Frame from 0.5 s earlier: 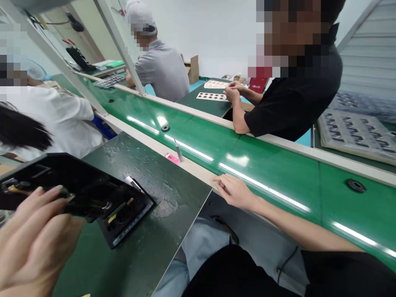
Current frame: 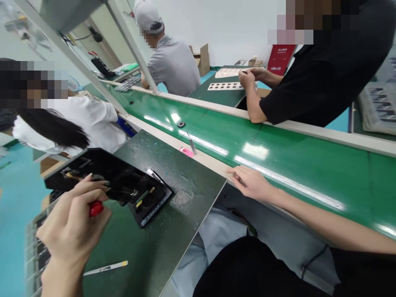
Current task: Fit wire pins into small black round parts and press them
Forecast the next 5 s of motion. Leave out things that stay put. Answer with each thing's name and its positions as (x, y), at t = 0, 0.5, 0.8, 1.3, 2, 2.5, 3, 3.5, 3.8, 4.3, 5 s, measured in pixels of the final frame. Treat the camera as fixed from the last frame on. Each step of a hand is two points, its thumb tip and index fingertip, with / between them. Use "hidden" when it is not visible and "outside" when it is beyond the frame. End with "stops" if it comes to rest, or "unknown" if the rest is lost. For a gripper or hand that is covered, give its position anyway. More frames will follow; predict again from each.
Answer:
small black round part: (148, 200) (148, 200) (148, 200) (144, 210) (214, 175) (217, 118) (209, 131) (193, 153) (176, 179) stops
small black round part: (181, 125) (181, 125) (181, 125) (181, 125) (181, 125) (181, 125) (181, 125) (208, 132) (234, 139) (184, 201) (181, 215)
press lever with red handle: (95, 208) (58, 154) (64, 156) stops
thin wire pins: (228, 172) (227, 174) (234, 178) hidden hidden hidden hidden hidden hidden hidden (232, 174)
left hand: (108, 203)/(105, 203) (57, 156)/(64, 167) (93, 220)/(77, 226) (140, 223)/(143, 225) (141, 225)/(143, 225) (161, 234)/(167, 230) (160, 233)/(166, 231) (161, 234)/(167, 231) (169, 239)/(177, 237) (175, 237)/(177, 217) (175, 231)/(174, 225)
right hand: (233, 176)/(228, 177) (234, 178)/(229, 175) (234, 184)/(232, 171) (146, 220)/(147, 203) (224, 177)/(225, 165) (218, 122)/(220, 117) (219, 122)/(224, 116) (204, 136)/(202, 136) (226, 140)/(224, 135) (180, 210)/(173, 206) (232, 180)/(235, 176)

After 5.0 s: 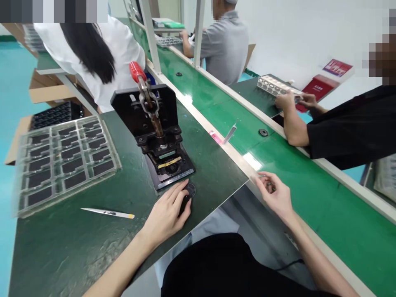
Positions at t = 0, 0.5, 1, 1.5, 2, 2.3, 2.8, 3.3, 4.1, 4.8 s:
small black round part: (189, 191) (185, 199) (184, 205) (181, 204) (186, 207) (187, 203) (195, 196) (193, 193) (191, 194) (185, 194)
thin wire pins: (257, 174) (208, 177) (169, 164) (170, 163) (169, 162) (168, 162) (164, 160) (172, 153) (190, 183) (190, 184)
left hand: (189, 202)/(190, 196) (191, 204)/(189, 188) (193, 210)/(192, 193) (191, 208)/(187, 193) (194, 214)/(194, 196) (193, 211)/(189, 194) (192, 206)/(190, 190) (187, 201)/(186, 187) (194, 205)/(187, 183) (192, 203)/(185, 185)
right hand: (256, 179)/(258, 177) (210, 174)/(211, 175) (168, 164)/(175, 168) (171, 162)/(176, 166) (170, 162)/(174, 167) (168, 162)/(170, 165) (163, 161)/(164, 161) (168, 155)/(175, 158) (191, 182)/(192, 187) (192, 184)/(194, 189)

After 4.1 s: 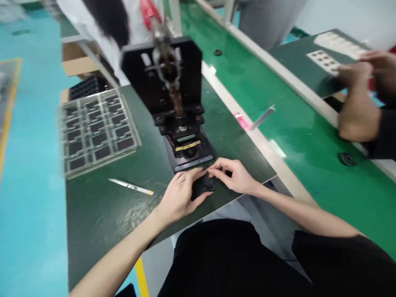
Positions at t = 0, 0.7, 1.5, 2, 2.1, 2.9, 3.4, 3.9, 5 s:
small black round part: (208, 182) (205, 181) (204, 183) (203, 183) (204, 180) (209, 179) (207, 182) (204, 184) (199, 185)
thin wire pins: (207, 170) (207, 171) (205, 174) (204, 173) (205, 171) (207, 165) (234, 163) (209, 172) (200, 176)
left hand: (208, 192)/(204, 169) (207, 190)/(202, 171) (207, 191)/(204, 176) (204, 187)/(202, 174) stops
right hand: (209, 169)/(209, 174) (209, 171)/(211, 175) (209, 175)/(213, 182) (207, 173)/(214, 179) (205, 172)/(212, 177) (206, 167)/(215, 170) (234, 164)/(233, 149) (218, 169)/(212, 164) (202, 177)/(199, 179)

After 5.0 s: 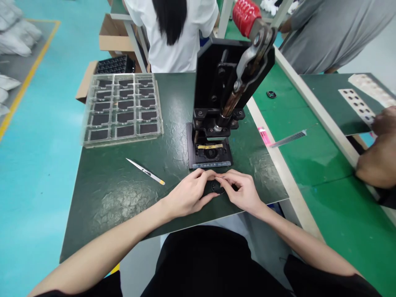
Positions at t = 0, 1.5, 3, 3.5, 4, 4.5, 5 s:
small black round part: (215, 186) (223, 181) hidden hidden (210, 147) (208, 152) (210, 150)
thin wire pins: (217, 177) (225, 163) (297, 175) (297, 175) (296, 177) (291, 180) (290, 180)
right hand: (219, 179)/(214, 181) (227, 164)/(224, 174) (300, 179)/(290, 176) (299, 179)/(291, 176) (304, 183)/(293, 178) (297, 188)/(289, 182) (295, 188)/(288, 182)

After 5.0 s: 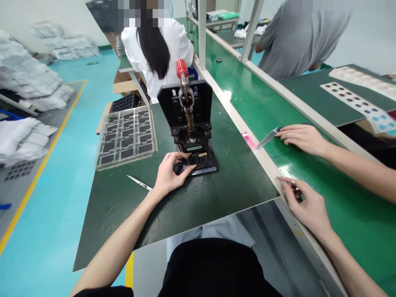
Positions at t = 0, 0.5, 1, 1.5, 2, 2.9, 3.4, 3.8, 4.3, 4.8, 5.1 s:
small black round part: (194, 160) (197, 160) (198, 160) (199, 161) (205, 173) (215, 192) (214, 194) stops
thin wire pins: (278, 178) (278, 178) (278, 178) (279, 179) (281, 181) (223, 182) (216, 185) (214, 189) (215, 189) (215, 188) (219, 186)
left hand: (193, 166)/(188, 158) (196, 166)/(189, 157) (196, 166)/(189, 156) (200, 166)/(193, 156) (210, 181)/(198, 165) (220, 200)/(211, 181) (221, 204)/(211, 185) (221, 203)/(210, 184) (222, 203)/(209, 185) stops
right hand: (283, 185)/(277, 181) (284, 185)/(285, 191) (284, 185)/(278, 181) (286, 184)/(280, 181) (287, 184)/(282, 183) (227, 182)/(228, 184) (218, 186)/(219, 189) (216, 190)/(220, 191) (218, 190)/(220, 192) (219, 188)/(220, 192) (220, 185)/(224, 189)

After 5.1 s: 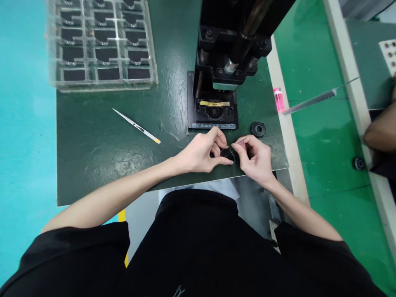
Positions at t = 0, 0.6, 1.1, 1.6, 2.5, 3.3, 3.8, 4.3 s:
small black round part: (228, 154) (226, 152) (225, 149) (212, 110) (213, 110) (225, 157) (245, 134) (234, 150)
thin wire pins: (231, 145) (234, 143) (235, 143) (233, 144) (232, 145) (262, 145) (319, 168) (274, 168)
left hand: (235, 165)/(223, 145) (233, 164)/(223, 145) (232, 159)/(223, 141) (218, 119)/(204, 103) (220, 121)/(206, 102) (224, 165)/(229, 152) (253, 137)/(260, 123) (255, 120)/(257, 116)
right hand: (234, 145)/(237, 149) (241, 140)/(243, 143) (241, 140)/(243, 142) (240, 142)/(240, 144) (238, 143)/(237, 144) (271, 146)/(268, 149) (329, 170)/(313, 173) (277, 184)/(272, 183)

